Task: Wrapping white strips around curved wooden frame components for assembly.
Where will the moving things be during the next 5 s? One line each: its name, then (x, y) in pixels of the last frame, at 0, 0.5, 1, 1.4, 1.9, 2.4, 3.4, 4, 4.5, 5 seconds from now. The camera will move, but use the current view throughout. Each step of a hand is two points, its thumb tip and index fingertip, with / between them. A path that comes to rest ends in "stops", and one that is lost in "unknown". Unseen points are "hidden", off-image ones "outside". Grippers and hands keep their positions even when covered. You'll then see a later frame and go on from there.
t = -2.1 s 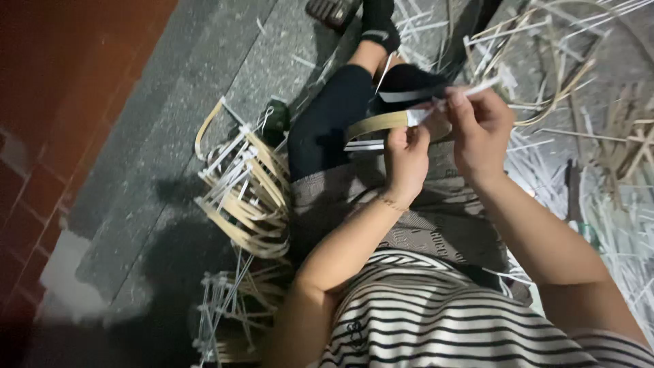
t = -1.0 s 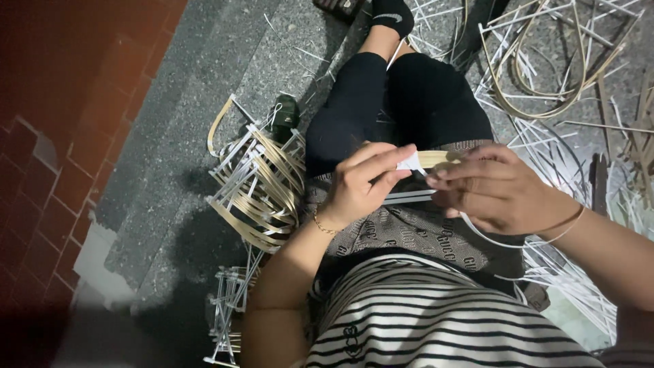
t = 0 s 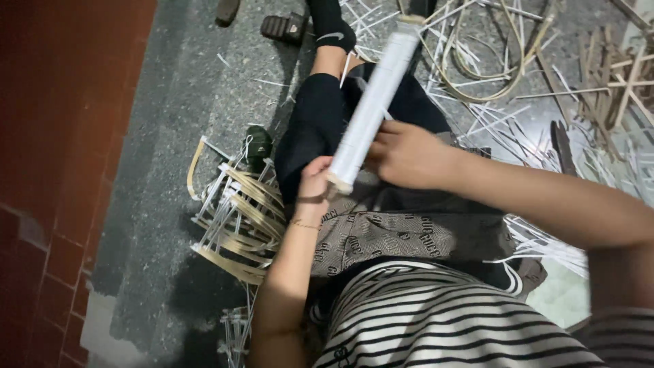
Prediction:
curved bamboo frame with white crossbars: (373, 112) (353, 135) (448, 181) (457, 196) (456, 193) (454, 193) (458, 176) (414, 154) (474, 182) (415, 163)
white binding strip: (386, 114) (577, 47) (388, 191) (419, 204) (421, 201) (394, 147) (421, 183) (401, 157) (387, 155) (389, 172)
left hand: (332, 164)/(341, 158) (350, 176)/(355, 169) (374, 181)/(375, 175) (382, 183)/(381, 177) (380, 184)/(380, 177) (381, 182)/(381, 175) (386, 180)/(388, 177) (378, 178)/(380, 178) (381, 170)/(379, 164) (381, 173)/(384, 170)
right hand: (383, 170)/(375, 160) (526, 96)/(538, 92) (391, 201)/(388, 192) (393, 195)/(391, 187) (392, 191)/(387, 184) (387, 185)/(388, 175) (404, 170)/(399, 161) (538, 91)/(537, 81) (388, 178)/(388, 165) (402, 184)/(413, 165)

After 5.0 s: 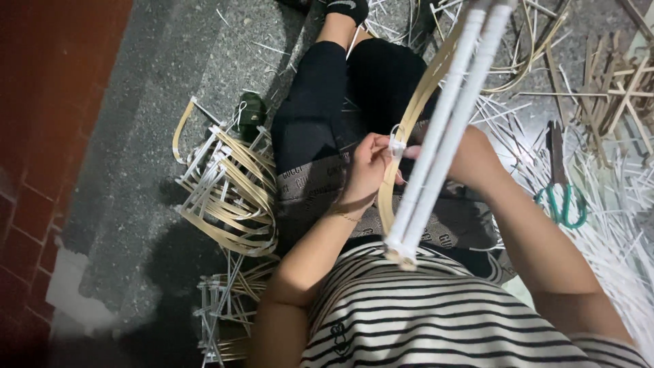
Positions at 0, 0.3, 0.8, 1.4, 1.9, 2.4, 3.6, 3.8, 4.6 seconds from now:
curved bamboo frame with white crossbars: (429, 138) (402, 130) (425, 146) (419, 162) (364, 200) (427, 127) (431, 89) (465, 110) (399, 57)
green-handled scissors: (559, 182) (559, 182) (559, 182) (559, 182) (559, 182) (567, 178) (512, 199) (518, 197) (540, 211)
white binding strip: (401, 145) (442, 121) (412, 135) (395, 158) (424, 168) (485, 142) (490, 138) (492, 142) hidden
left hand: (391, 146)/(394, 143) (379, 144)/(382, 140) (395, 149)/(399, 145) (396, 163)/(401, 154) (419, 167)/(424, 170) (450, 147)/(449, 150) (459, 140)/(466, 143) (463, 142)/(467, 140) (386, 104)/(378, 70)
right hand: (413, 159)/(426, 140) (455, 122)/(459, 110) (432, 133)/(435, 117) (433, 166)/(431, 163) (436, 170)/(432, 170) (546, 162)/(574, 135) (494, 221)/(515, 191) (504, 223)/(525, 193) (524, 223)/(541, 206)

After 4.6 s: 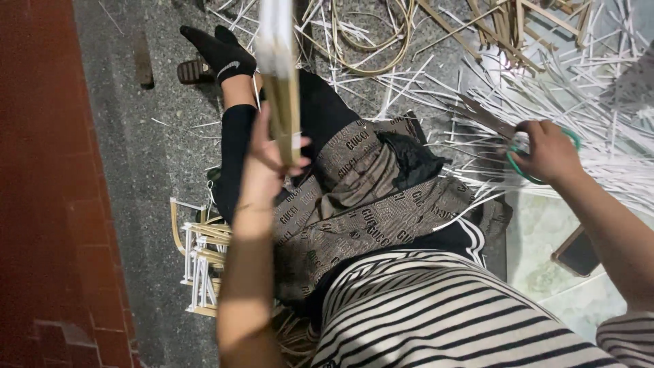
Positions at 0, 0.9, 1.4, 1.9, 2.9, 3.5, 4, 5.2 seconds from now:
curved bamboo frame with white crossbars: (281, 87) (265, 186) (303, 198) (309, 184) (303, 203) (315, 197) (309, 191) (313, 195)
green-handled scissors: (516, 136) (501, 146) (486, 155) stops
white binding strip: hidden (348, 52) (314, 132) (379, 196) (352, 181) (287, 170) (331, 271) (324, 235)
left hand: (292, 135)/(274, 105) (253, 212)/(237, 180) (287, 205)/(290, 194) (291, 181)/(294, 180) (295, 208)/(290, 187) (293, 208)/(290, 194) (292, 201)/(289, 185) (300, 208)/(300, 193)
right hand: (509, 154)/(519, 128) (341, 72)/(337, 80) (317, 172)/(309, 152) (331, 218)/(330, 212) (322, 206)/(323, 202) (324, 166)/(340, 159) (323, 228)/(307, 226) (325, 222)/(310, 225)

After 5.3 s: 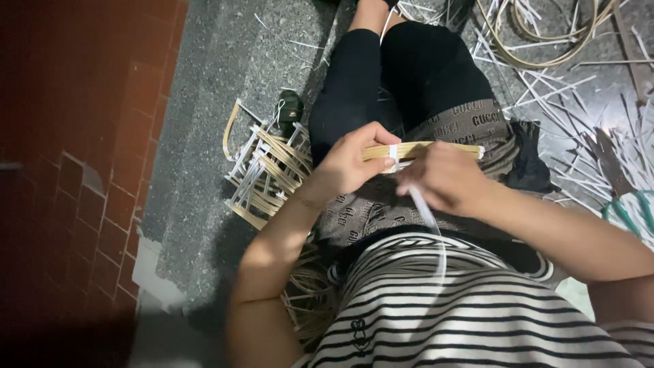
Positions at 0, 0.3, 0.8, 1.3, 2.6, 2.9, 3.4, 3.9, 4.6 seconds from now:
curved bamboo frame with white crossbars: (409, 154) (413, 163) (406, 151) (415, 155) (412, 102) (435, 108) (362, 109) (385, 118) (413, 124)
white binding strip: (427, 215) (408, 87) (396, 168) (403, 93) (428, 162) (400, 132) (425, 161) (418, 121) (395, 121)
left hand: (393, 158)/(395, 147) (403, 175)/(398, 147) (387, 156)/(391, 145) (401, 167)/(407, 139) (359, 139)/(381, 136) (376, 143)/(392, 153) (365, 143)/(386, 142) (396, 142)/(406, 152) (390, 143)/(408, 144)
right hand: (405, 199)/(404, 192) (400, 117)/(409, 128) (410, 181)/(393, 180) (400, 125)/(405, 137) (435, 170)/(428, 172) (408, 135)/(412, 127) (433, 186)/(427, 186) (416, 140)/(419, 135) (421, 129)/(423, 123)

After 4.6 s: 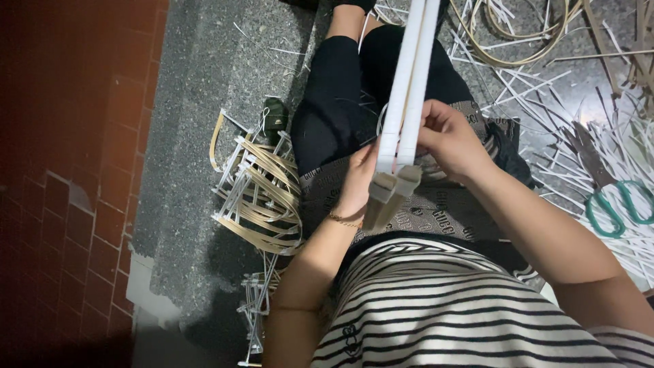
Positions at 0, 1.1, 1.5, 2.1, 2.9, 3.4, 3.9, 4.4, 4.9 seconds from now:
curved bamboo frame with white crossbars: (401, 123) (380, 97) (402, 104) (383, 105) (337, 66) (339, 67) (340, 74) (341, 82) (355, 82)
green-handled scissors: (606, 184) (606, 184) (606, 184) (606, 184) (592, 180) (541, 172) (498, 183) (522, 178) (500, 173)
white binding strip: (382, 121) (420, 128) (425, 125) (399, 168) (393, 174) (410, 188) (420, 184) (419, 193) (478, 67)
left hand: (379, 143)/(397, 143) (389, 138)/(404, 142) (399, 151)/(407, 144) (381, 134)/(392, 131) (394, 123)/(402, 125) (417, 116)/(431, 117) (419, 116)/(433, 115) (418, 123)/(433, 123) (418, 134)/(430, 136)
right hand: (408, 128)/(410, 122) (402, 169)/(406, 154) (406, 162)/(404, 148) (403, 219)/(405, 215) (600, 203)/(615, 168) (535, 203)/(567, 168) (493, 209)/(511, 170) (511, 198)/(530, 166) (493, 199)/(512, 169)

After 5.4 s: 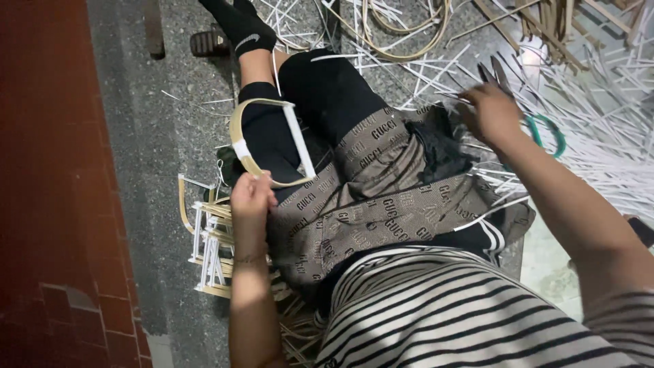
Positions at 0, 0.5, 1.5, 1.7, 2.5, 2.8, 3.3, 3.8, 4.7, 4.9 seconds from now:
curved bamboo frame with white crossbars: (271, 141) (276, 140) (303, 183) (312, 184) (306, 182) (318, 178) (330, 174) (346, 156) (322, 158) (327, 160)
green-handled scissors: (519, 110) (475, 160) stops
white binding strip: hidden (433, 71) (325, 112) (343, 125) (377, 206) (313, 128) (303, 129) (304, 118) (337, 207) (373, 235)
left hand: (256, 174)/(268, 179) (257, 169)/(240, 141) (298, 192)/(287, 174) (307, 192)/(290, 172) (304, 187)/(294, 169) (310, 183)/(305, 178) (312, 190)/(303, 173) (319, 168)/(325, 161) (313, 165)/(309, 153) (308, 171)/(303, 157)
right hand: (459, 109)/(463, 98) (440, 46)/(436, 55) (327, 99)/(320, 95) (338, 159)/(338, 133) (318, 187)/(326, 190) (312, 158)/(322, 151) (343, 148)/(345, 142) (337, 141)/(340, 142) (332, 185)/(314, 193) (328, 210)/(322, 199)

